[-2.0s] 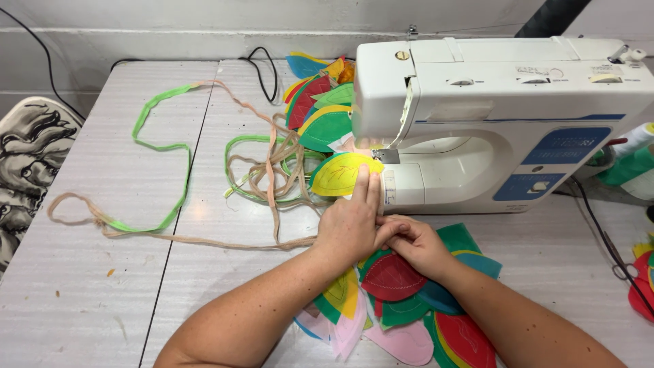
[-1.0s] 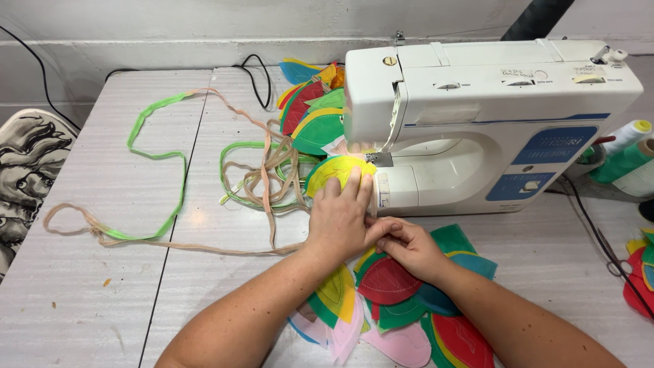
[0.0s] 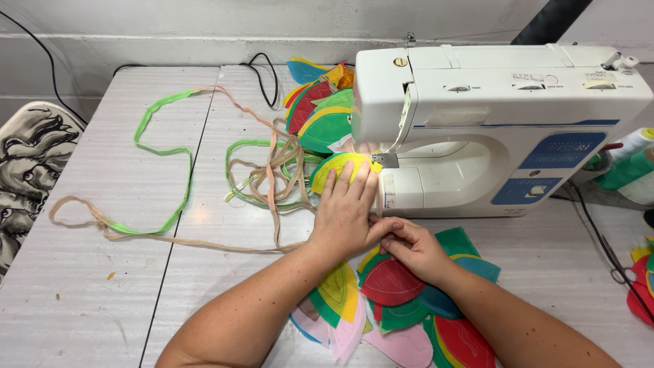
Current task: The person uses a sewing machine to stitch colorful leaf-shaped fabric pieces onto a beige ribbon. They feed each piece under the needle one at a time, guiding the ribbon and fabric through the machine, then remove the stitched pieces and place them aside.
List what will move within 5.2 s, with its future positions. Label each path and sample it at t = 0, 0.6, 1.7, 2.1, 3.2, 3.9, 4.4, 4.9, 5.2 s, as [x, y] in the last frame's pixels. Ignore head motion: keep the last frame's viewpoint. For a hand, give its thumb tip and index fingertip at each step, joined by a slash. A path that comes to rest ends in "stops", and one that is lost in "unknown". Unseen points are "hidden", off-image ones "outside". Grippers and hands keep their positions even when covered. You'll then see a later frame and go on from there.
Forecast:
blue fabric leaf: [441, 301] [441, 301] [441, 301] [441, 301] [441, 301] [441, 301] [441, 301] [443, 294] [450, 280]
left hand: [403, 224]/[376, 173] [402, 224]/[375, 172] [399, 222]/[374, 171] [399, 222]/[374, 170] [398, 222]/[374, 168] [404, 227]/[389, 191] stops
right hand: [384, 240]/[373, 236] [384, 241]/[374, 236] [384, 243]/[375, 237] [384, 242]/[372, 234] [383, 241]/[373, 229] [397, 229]/[385, 222] [468, 275]/[462, 253] [436, 299]/[441, 260] [453, 270]/[456, 257]

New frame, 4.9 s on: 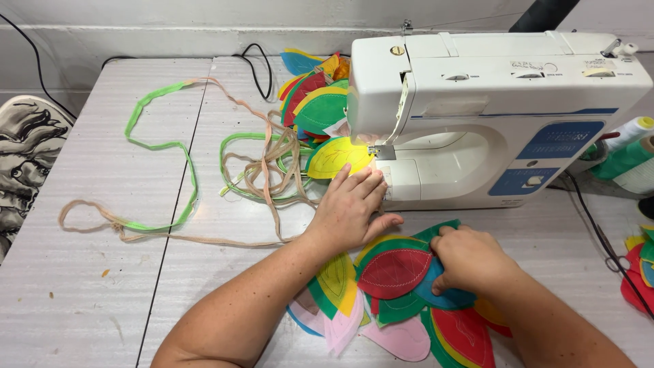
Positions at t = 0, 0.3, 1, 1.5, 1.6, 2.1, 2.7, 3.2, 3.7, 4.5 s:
yellow fabric leaf with green backing: [339, 157] [338, 156] [337, 155] [338, 153] [337, 153] [335, 141] stops
blue fabric leaf: [441, 286] [449, 273] [406, 209] [409, 186] [407, 186] [365, 174] [341, 163] [341, 164] [341, 167] [340, 170]
left hand: [402, 219]/[387, 184] [401, 219]/[386, 185] [397, 216]/[384, 193] [390, 201]/[380, 196] [390, 201]/[380, 197] [337, 179]/[341, 150] [363, 186]/[365, 178] [376, 196]/[370, 177] [382, 203]/[373, 178] [387, 206]/[374, 179]
right hand: [434, 290]/[439, 252] [451, 261]/[454, 249] [416, 216]/[414, 205] [394, 242]/[380, 221] [391, 242]/[377, 220] [387, 237]/[374, 226] [384, 237]/[371, 227] [384, 237]/[373, 227] [385, 238]/[372, 227] [378, 246]/[370, 242]

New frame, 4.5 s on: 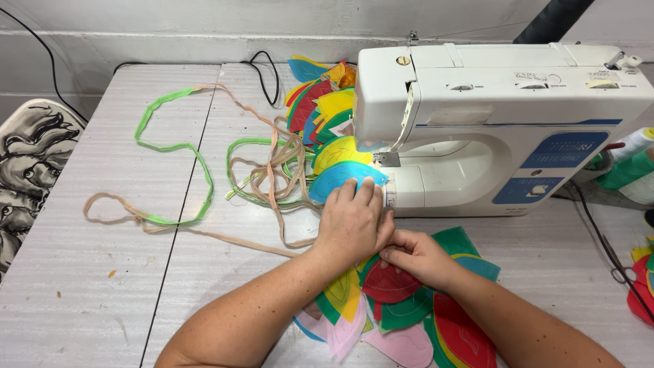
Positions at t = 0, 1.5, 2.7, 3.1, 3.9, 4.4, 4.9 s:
red fabric leaf with green backing: [391, 280] [389, 279] [412, 243] [415, 254] [412, 256] [406, 257] [391, 262]
right hand: [382, 253]/[373, 248] [400, 296]/[392, 253] [434, 227]/[422, 219] [430, 232]/[419, 228] [426, 237]/[415, 229] [420, 240]/[411, 236] [395, 242]/[390, 241]

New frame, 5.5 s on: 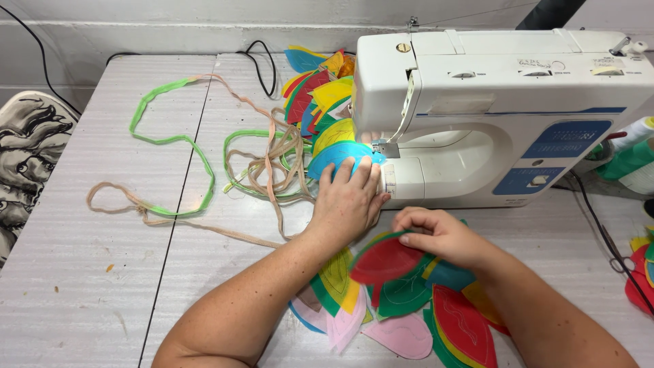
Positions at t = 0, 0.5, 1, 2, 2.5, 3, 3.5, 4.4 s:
red fabric leaf with green backing: [386, 261] [377, 303] stops
red fabric leaf with yellow backing: [463, 326] [463, 334] [436, 290] [384, 254] [375, 268] [369, 255] [358, 230] [344, 190]
left hand: [388, 193]/[377, 165] [387, 195]/[375, 165] [388, 193]/[376, 164] [388, 193]/[376, 161] [381, 187]/[376, 160] [390, 212]/[371, 207] [358, 200]/[369, 191] [380, 211]/[378, 184]
right hand: [402, 239]/[395, 236] [439, 303]/[439, 275] [435, 261]/[434, 260] [403, 225]/[397, 225] [389, 231]/[384, 233] [391, 225]/[385, 226] [401, 217]/[395, 205] [388, 227]/[379, 216]

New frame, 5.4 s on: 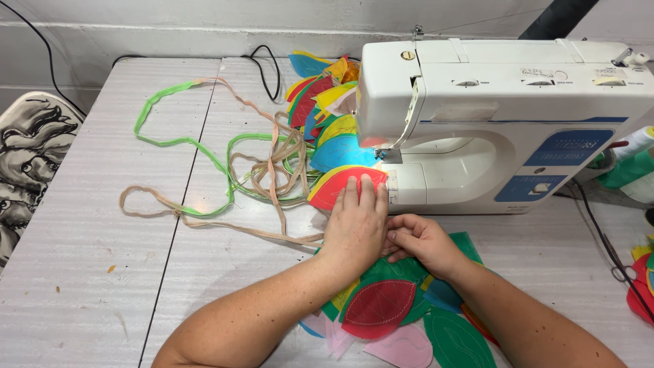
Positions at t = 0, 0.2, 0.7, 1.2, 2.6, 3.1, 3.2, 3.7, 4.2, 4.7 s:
right hand: [388, 236]/[381, 227] [387, 236]/[380, 230] [386, 236]/[383, 239] stops

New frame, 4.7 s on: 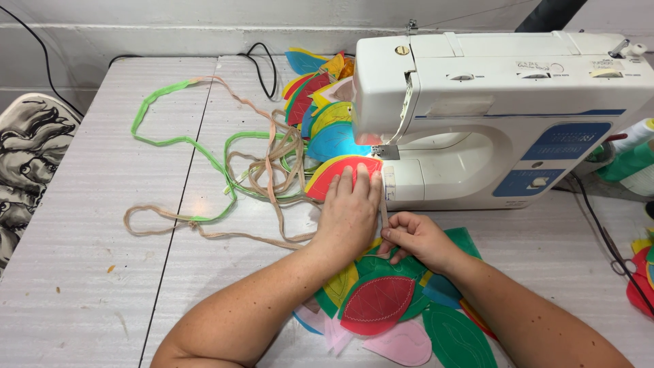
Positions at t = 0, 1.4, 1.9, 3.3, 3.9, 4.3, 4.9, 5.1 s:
red fabric leaf with yellow backing: [340, 177] [339, 165] [340, 165] [340, 161] stops
left hand: [372, 206]/[377, 174] [374, 212]/[373, 170] [377, 215]/[376, 165] [370, 216]/[377, 160] [371, 215]/[376, 158] [372, 215]/[377, 158] [381, 206]/[390, 179] [385, 204]/[390, 179]
right hand: [382, 233]/[380, 235] [383, 232]/[382, 236] [383, 232]/[381, 235] [382, 232]/[381, 235] [381, 233]/[381, 236] [382, 233]/[380, 237] [404, 224]/[398, 219] [436, 289]/[435, 276]

